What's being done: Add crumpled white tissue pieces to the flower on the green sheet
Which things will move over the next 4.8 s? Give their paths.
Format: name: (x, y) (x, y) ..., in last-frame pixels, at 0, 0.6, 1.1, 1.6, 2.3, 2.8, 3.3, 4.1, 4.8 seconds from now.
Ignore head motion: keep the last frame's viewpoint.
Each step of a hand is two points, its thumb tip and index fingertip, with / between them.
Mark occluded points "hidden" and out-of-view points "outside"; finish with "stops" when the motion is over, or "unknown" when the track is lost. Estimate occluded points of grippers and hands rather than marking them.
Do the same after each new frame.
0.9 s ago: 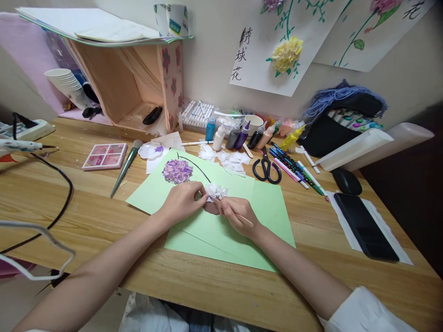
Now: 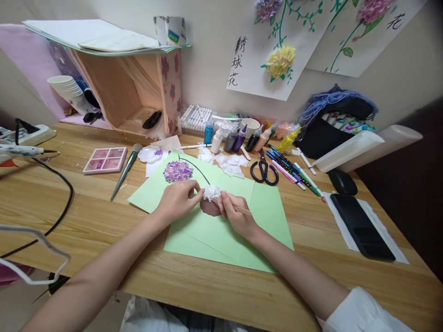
wooden craft stick: (237, 207) (240, 205) (256, 165) (238, 168) (232, 162) (240, 176) (252, 210) (236, 210) (235, 216)
small white tissue piece: hidden hidden hidden hidden (221, 158) (218, 180) (211, 213) (208, 205) (209, 202)
left hand: (201, 189)/(197, 195) (181, 168)/(175, 181) (145, 164)/(146, 173) (152, 171)/(148, 183) (182, 174)/(183, 179) (211, 192)/(207, 184) (211, 207)/(209, 212) (206, 201)/(205, 205) (207, 197)/(206, 200)
right hand: (223, 193)/(225, 214) (232, 189)/(245, 210) (242, 161)/(237, 169) (232, 167)/(230, 168) (228, 162)/(226, 164) (227, 173)/(229, 173) (243, 193)/(227, 199) (227, 203)/(223, 215) (225, 209)/(221, 220)

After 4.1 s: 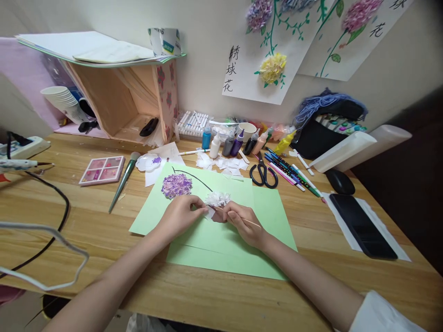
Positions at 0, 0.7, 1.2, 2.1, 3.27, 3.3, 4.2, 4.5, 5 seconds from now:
wooden craft stick: (239, 217) (238, 223) (237, 219) (240, 215) (252, 210) (252, 205) (256, 191) (245, 208) (251, 211)
small white tissue piece: hidden hidden hidden (229, 172) (229, 172) (229, 172) (232, 184) (223, 207) (226, 214)
left hand: (207, 209)/(206, 212) (208, 204)/(207, 207) (208, 203)/(207, 207) (205, 204)/(207, 203) (208, 197)/(207, 193) (208, 197)/(207, 194) (209, 194)/(209, 194) (220, 208)/(219, 212) (221, 210)/(220, 215)
right hand: (229, 210)/(225, 222) (227, 216)/(224, 227) (225, 212)/(224, 224) (227, 201)/(229, 218) (245, 200)/(239, 209) (245, 196)/(240, 202) (239, 187)/(246, 185) (232, 206)/(237, 204) (253, 195)/(243, 217)

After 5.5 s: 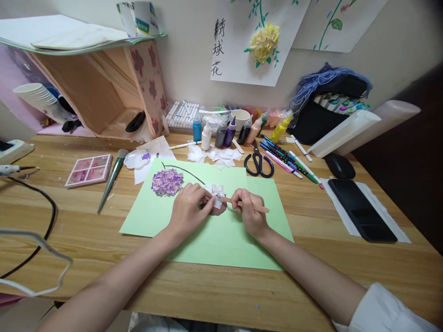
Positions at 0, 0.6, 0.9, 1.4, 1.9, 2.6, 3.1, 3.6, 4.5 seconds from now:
wooden craft stick: (244, 205) (244, 209) (244, 208) (244, 204) (245, 205) (245, 205) (243, 202) (255, 187) (227, 172)
left hand: (212, 197)/(210, 202) (213, 195)/(210, 199) (214, 194)/(212, 196) (209, 190)/(207, 196) (208, 189)/(207, 196) (207, 189)/(207, 196) (206, 188)/(207, 196) (203, 190)/(204, 197) (191, 183)/(197, 188)
right hand: (242, 189)/(234, 210) (240, 195)/(235, 216) (242, 192)/(235, 213) (243, 190)/(235, 209) (242, 189)/(235, 209) (243, 189)/(236, 210) (241, 186)/(235, 207) (246, 177)/(243, 186) (223, 170)/(221, 169)

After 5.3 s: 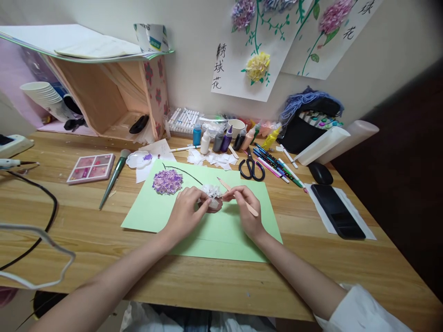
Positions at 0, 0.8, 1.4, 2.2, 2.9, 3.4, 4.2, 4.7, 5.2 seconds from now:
wooden craft stick: (238, 197) (237, 210) (237, 204) (237, 201) (236, 163) (242, 183) (237, 199) (241, 197) (233, 204)
small white tissue piece: hidden hidden hidden hidden hidden (223, 185) (217, 201) (222, 200) (218, 200)
left hand: (210, 200)/(209, 205) (210, 196)/(208, 199) (203, 191)/(204, 194) (202, 191)/(202, 195) (201, 190)/(202, 195) (207, 194)/(208, 195) (216, 202)/(214, 206) (212, 197)/(213, 203) (219, 204)/(220, 210)
right hand: (235, 193)/(230, 198) (238, 198)/(231, 216) (239, 190)/(231, 208) (240, 187)/(232, 205) (231, 169)/(229, 170) (228, 183)/(235, 183) (224, 201)/(231, 202) (229, 200)/(236, 201) (224, 210)/(225, 214)

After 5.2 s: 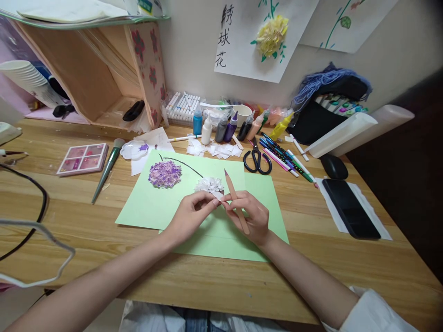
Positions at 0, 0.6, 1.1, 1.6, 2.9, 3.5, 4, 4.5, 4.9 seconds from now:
small white tissue piece: (219, 196) (218, 196) (218, 196) (218, 199) (223, 215) (219, 207) (215, 196) (214, 194) hidden
left hand: (220, 200)/(221, 206) (220, 200)/(219, 206) (218, 200)/(218, 206) (221, 205)/(217, 206) (218, 214)/(218, 216) (215, 205)/(213, 209) (211, 193)/(208, 198) (210, 191)/(208, 193) (204, 186)/(204, 189)
right hand: (225, 207)/(227, 212) (225, 209)/(225, 214) (225, 209)/(225, 215) (224, 207)/(225, 211) (248, 193)/(236, 209) (237, 200)/(229, 212) (235, 199)/(228, 210) (237, 205)/(231, 218) (240, 192)/(232, 210)

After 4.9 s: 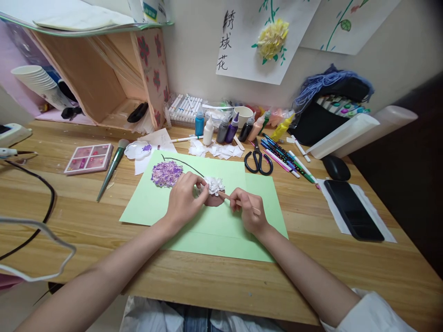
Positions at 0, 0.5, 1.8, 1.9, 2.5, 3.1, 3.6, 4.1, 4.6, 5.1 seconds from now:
wooden craft stick: (239, 203) (241, 201) (243, 197) (243, 197) (250, 200) (250, 198) (247, 182) (247, 190) stops
small white tissue piece: hidden hidden hidden hidden hidden (198, 149) (208, 165) (220, 188) (224, 195) (225, 196)
left hand: (206, 185)/(205, 188) (203, 183)/(201, 191) (201, 183)/(201, 190) (201, 183)/(201, 190) (192, 149)/(193, 155) (196, 145)/(196, 141) (209, 165)/(208, 162) (220, 194)/(218, 185) (222, 196)/(219, 198) (220, 192)/(222, 201)
right hand: (241, 191)/(233, 209) (244, 188)/(234, 207) (251, 182)/(238, 203) (250, 183)/(238, 203) (258, 185)/(244, 205) (257, 185)/(243, 205) (246, 183)/(239, 185) (228, 195)/(234, 198) (227, 199)/(238, 202) (230, 195)/(241, 198)

